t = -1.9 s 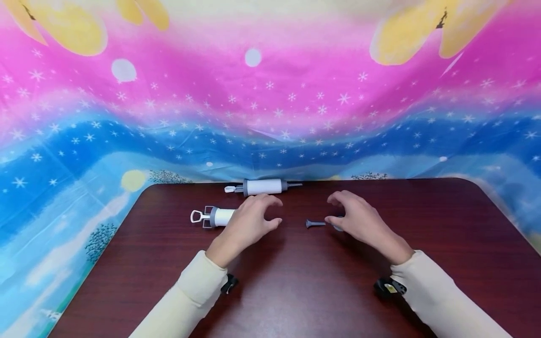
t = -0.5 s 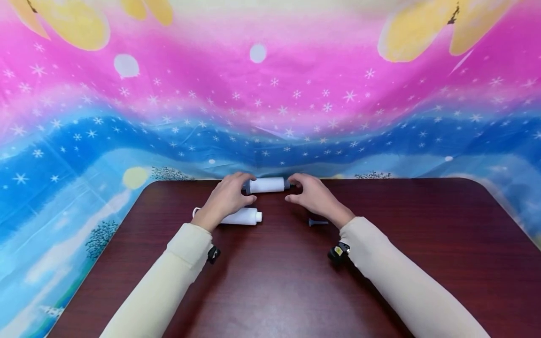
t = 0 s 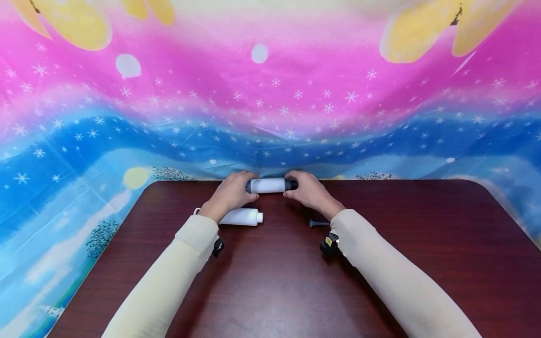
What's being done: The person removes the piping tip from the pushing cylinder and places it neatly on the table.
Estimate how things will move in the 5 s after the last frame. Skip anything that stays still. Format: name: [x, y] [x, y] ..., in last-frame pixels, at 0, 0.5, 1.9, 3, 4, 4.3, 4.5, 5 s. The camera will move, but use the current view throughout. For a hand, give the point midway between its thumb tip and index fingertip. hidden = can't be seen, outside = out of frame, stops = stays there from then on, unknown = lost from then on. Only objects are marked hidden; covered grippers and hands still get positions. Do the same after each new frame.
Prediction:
white piping cylinder with plunger: [265, 186] [265, 186] [267, 189] [285, 202] [284, 211] [284, 213] stops
gray coupler ring: [288, 185] [288, 185] [295, 187] [320, 200] [320, 209] [320, 212] [320, 214] [317, 216]
long gray piping tip: [294, 185] hidden hidden [329, 200] [334, 209] [335, 212] stops
left hand: [261, 186] [264, 187] [267, 191] [288, 203] [285, 213] stops
right hand: [286, 185] [281, 185] [289, 188] [312, 201] [319, 211] [319, 214] stops

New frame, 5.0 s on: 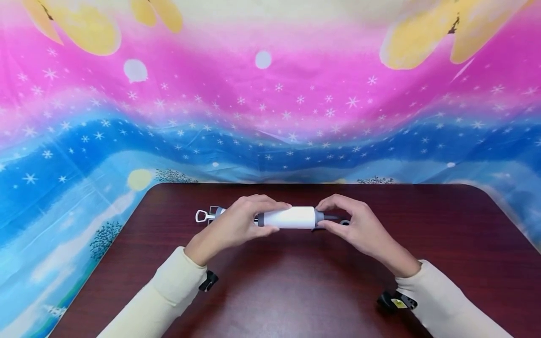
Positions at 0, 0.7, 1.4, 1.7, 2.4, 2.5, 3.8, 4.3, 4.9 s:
white piping cylinder with plunger: [284, 218] [290, 220] [291, 223] [291, 223] [290, 219] [289, 219] [271, 223] [243, 236] [230, 241]
left hand: [286, 219] [289, 220] [289, 224] [289, 224] [288, 224] [287, 224] [270, 227] [247, 237] [234, 243]

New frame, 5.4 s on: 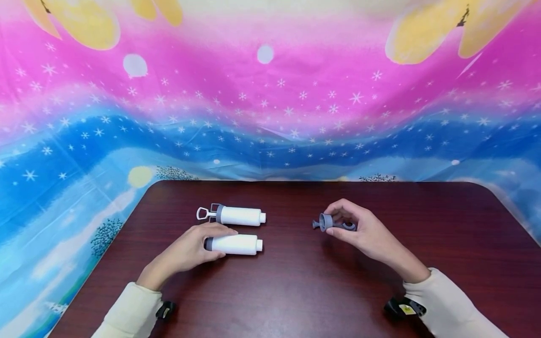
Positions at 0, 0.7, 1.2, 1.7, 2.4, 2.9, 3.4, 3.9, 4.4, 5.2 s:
long gray piping tip: [340, 224] [339, 226] [339, 226] [339, 226] [339, 227] [338, 227] [337, 228] [333, 230] stops
left hand: [232, 245] [232, 246] [230, 245] [231, 243] [235, 241] [259, 237] [285, 237] [311, 233] [324, 232] [322, 229]

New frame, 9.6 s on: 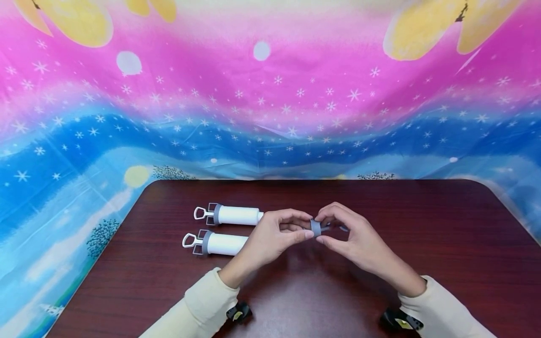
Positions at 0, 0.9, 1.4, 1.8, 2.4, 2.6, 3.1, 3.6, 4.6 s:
gray coupler ring: [316, 228] [322, 227] [331, 229] [338, 232] [345, 239] [348, 242] [351, 246] [354, 249] [353, 252]
long gray piping tip: [324, 228] [312, 230] [308, 231] [308, 236] [310, 242] [314, 245] [320, 252] stops
left hand: [316, 229] [313, 228] [306, 231] [307, 236] [310, 242] [313, 245] [321, 254] [327, 256] [327, 257]
right hand: [318, 231] [324, 231] [333, 230] [341, 234] [346, 240] [349, 243] [352, 247] [354, 250] [353, 253]

